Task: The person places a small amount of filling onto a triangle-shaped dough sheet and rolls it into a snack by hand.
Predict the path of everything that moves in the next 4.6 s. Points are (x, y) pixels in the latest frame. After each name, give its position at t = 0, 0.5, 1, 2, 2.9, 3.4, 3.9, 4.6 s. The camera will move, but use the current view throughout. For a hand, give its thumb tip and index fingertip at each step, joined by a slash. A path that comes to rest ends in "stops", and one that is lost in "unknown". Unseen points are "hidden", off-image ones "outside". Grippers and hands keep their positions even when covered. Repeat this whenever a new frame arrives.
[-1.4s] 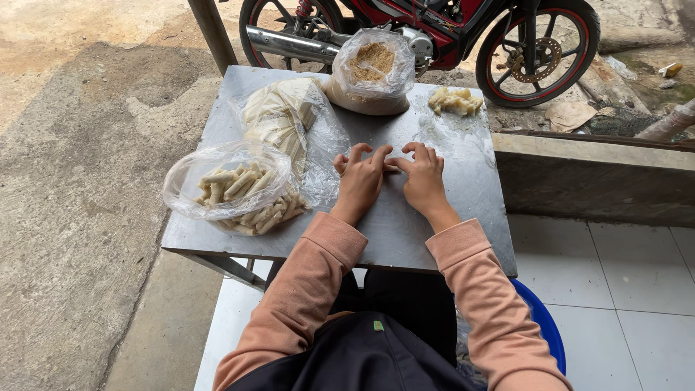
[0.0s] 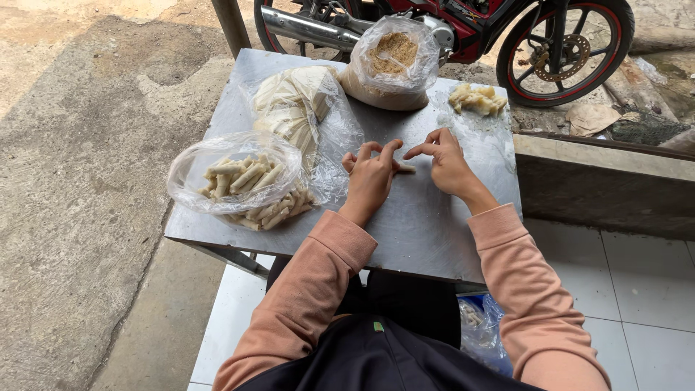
small rolled dough snack: (401, 168) (400, 168) (400, 167) (399, 151) (409, 129) (294, 150) hidden hidden
left hand: (393, 165)/(399, 142) (393, 164)/(399, 141) (395, 164)/(400, 140) (392, 151)/(388, 127) (405, 139)/(379, 120) (283, 150)/(271, 117) (328, 191)/(305, 133) (271, 125)/(283, 93)
right hand: (442, 164)/(407, 158) (423, 157)/(405, 161) (408, 168)/(409, 160) (412, 154)/(408, 144) (427, 148)/(416, 137) (411, 149)/(407, 137) (339, 161)/(340, 155) (306, 142)/(295, 135)

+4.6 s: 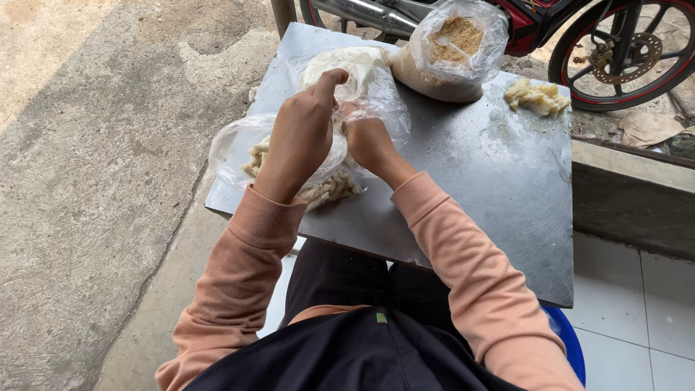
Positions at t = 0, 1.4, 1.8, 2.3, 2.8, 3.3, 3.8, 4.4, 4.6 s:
clear plastic bag of dough sheets: (354, 92) (342, 80) (350, 86) stops
small stack of triangular dough sheets: hidden hidden (416, 143) (483, 131) (497, 123) (465, 158) (457, 142) (449, 142) (454, 140)
left hand: (322, 108)/(339, 74) (311, 126)/(322, 89) (379, 156)/(389, 119) (426, 125)/(432, 94) (458, 141)/(458, 141) (429, 119)/(479, 149) (423, 117)/(465, 128) (447, 134)/(448, 121) (450, 138)/(441, 120)
right hand: (349, 127)/(337, 117) (330, 106)/(322, 96) (431, 137)/(423, 127) (504, 118)/(491, 112) (519, 111)/(504, 106) (474, 126)/(475, 113) (458, 148)/(455, 147) (471, 139)/(465, 138) (467, 140)/(466, 131)

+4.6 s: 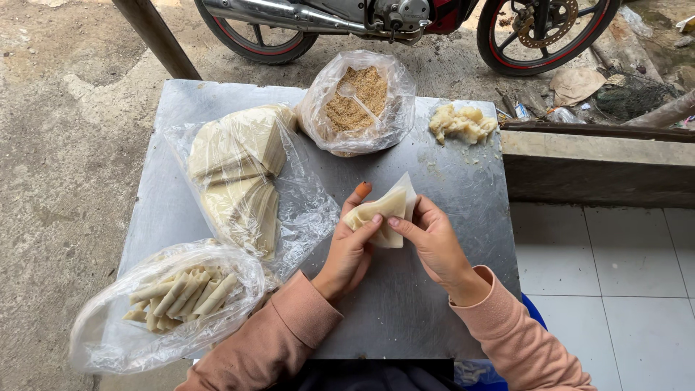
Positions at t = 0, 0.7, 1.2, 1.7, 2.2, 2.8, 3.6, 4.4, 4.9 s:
triangular dough sheet: hidden (388, 207) (469, 162) (428, 178) (429, 185) (429, 185) (429, 185) hidden hidden
triangular dough sheet: hidden hidden hidden hidden hidden (394, 205) (479, 165) (429, 186) (429, 185)
left hand: (377, 217)/(366, 186) (360, 211)/(393, 202) (381, 224)/(376, 198) (381, 224)/(376, 195) (376, 221)/(378, 195) (384, 232)/(387, 201) (390, 227)/(385, 198) stops
right hand: (395, 219)/(394, 202) (388, 231)/(392, 222) (467, 176)/(466, 167) (421, 198)/(416, 184) (438, 183)/(440, 165) (405, 227)/(402, 223) (467, 173)/(469, 166) (430, 204)/(422, 194) (417, 208)/(420, 192)

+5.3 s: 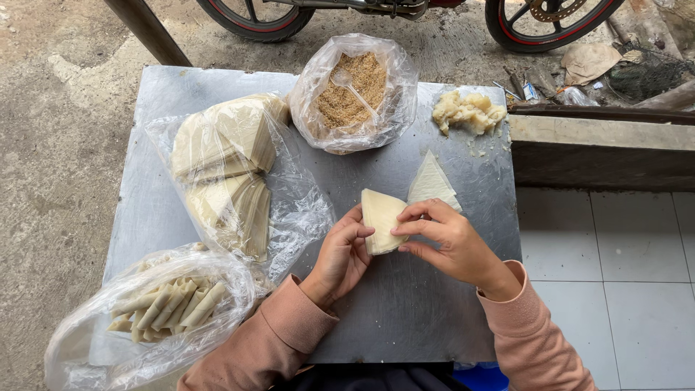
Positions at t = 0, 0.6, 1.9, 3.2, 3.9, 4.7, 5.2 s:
triangular dough sheet: hidden (388, 222) (428, 190) (430, 187) hidden hidden hidden
triangular dough sheet: hidden hidden hidden (392, 219) (428, 191) stops
left hand: (368, 228)/(381, 202) (388, 236)/(387, 201) (383, 226)/(376, 190) (393, 238)/(392, 200) (386, 227)/(384, 198) (373, 212)/(389, 200) (396, 247)/(399, 205)
right hand: (402, 250)/(395, 233) (402, 246)/(405, 239) (432, 201)/(429, 196) (411, 236)/(410, 233) (436, 205)/(433, 201) (427, 214)/(428, 195) (411, 240)/(405, 226)

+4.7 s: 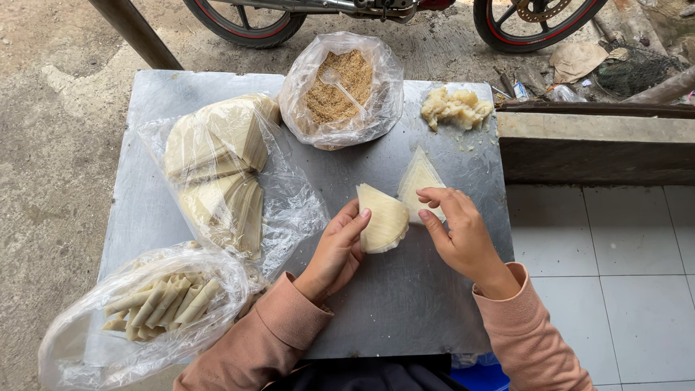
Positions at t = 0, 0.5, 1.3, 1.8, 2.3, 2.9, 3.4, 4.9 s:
triangular dough sheet: hidden (390, 216) (421, 192) stops
triangular dough sheet: hidden hidden hidden hidden hidden (386, 216) (389, 213) (463, 186)
left hand: (366, 210)/(382, 198) (389, 244)/(391, 203) (375, 221)/(375, 194) (377, 222)/(378, 195) (372, 222)/(391, 205) (394, 240)/(388, 199) (394, 238)/(384, 196) (381, 226)/(378, 189)
right hand: (419, 211)/(419, 192) (404, 236)/(398, 223) (428, 218)/(425, 208) (416, 229)/(418, 214) (401, 249)/(394, 239) (400, 244)/(397, 238) (400, 237)/(396, 232) (497, 180)/(478, 168)

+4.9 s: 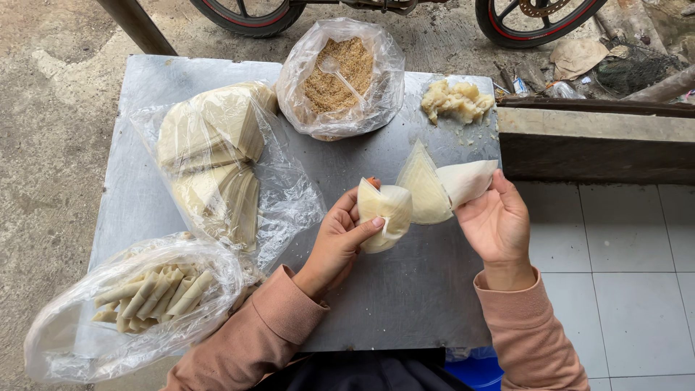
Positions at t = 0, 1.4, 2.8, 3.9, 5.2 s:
small stack of triangular dough sheets: (383, 215) (382, 214) (374, 213) (395, 230) (379, 209)
triangular dough sheet: (465, 181) (424, 198) hidden hidden hidden
triangular dough sheet: hidden hidden hidden (397, 227) (424, 205)
left hand: (380, 220)/(378, 183) (379, 219)/(376, 183) (377, 214)/(369, 182) (384, 254)/(399, 202) (373, 227)/(372, 182)
right hand: (499, 176)/(481, 163) (405, 256)/(428, 212) (426, 228)/(418, 213) (404, 279)/(402, 246) (432, 225)/(425, 217)

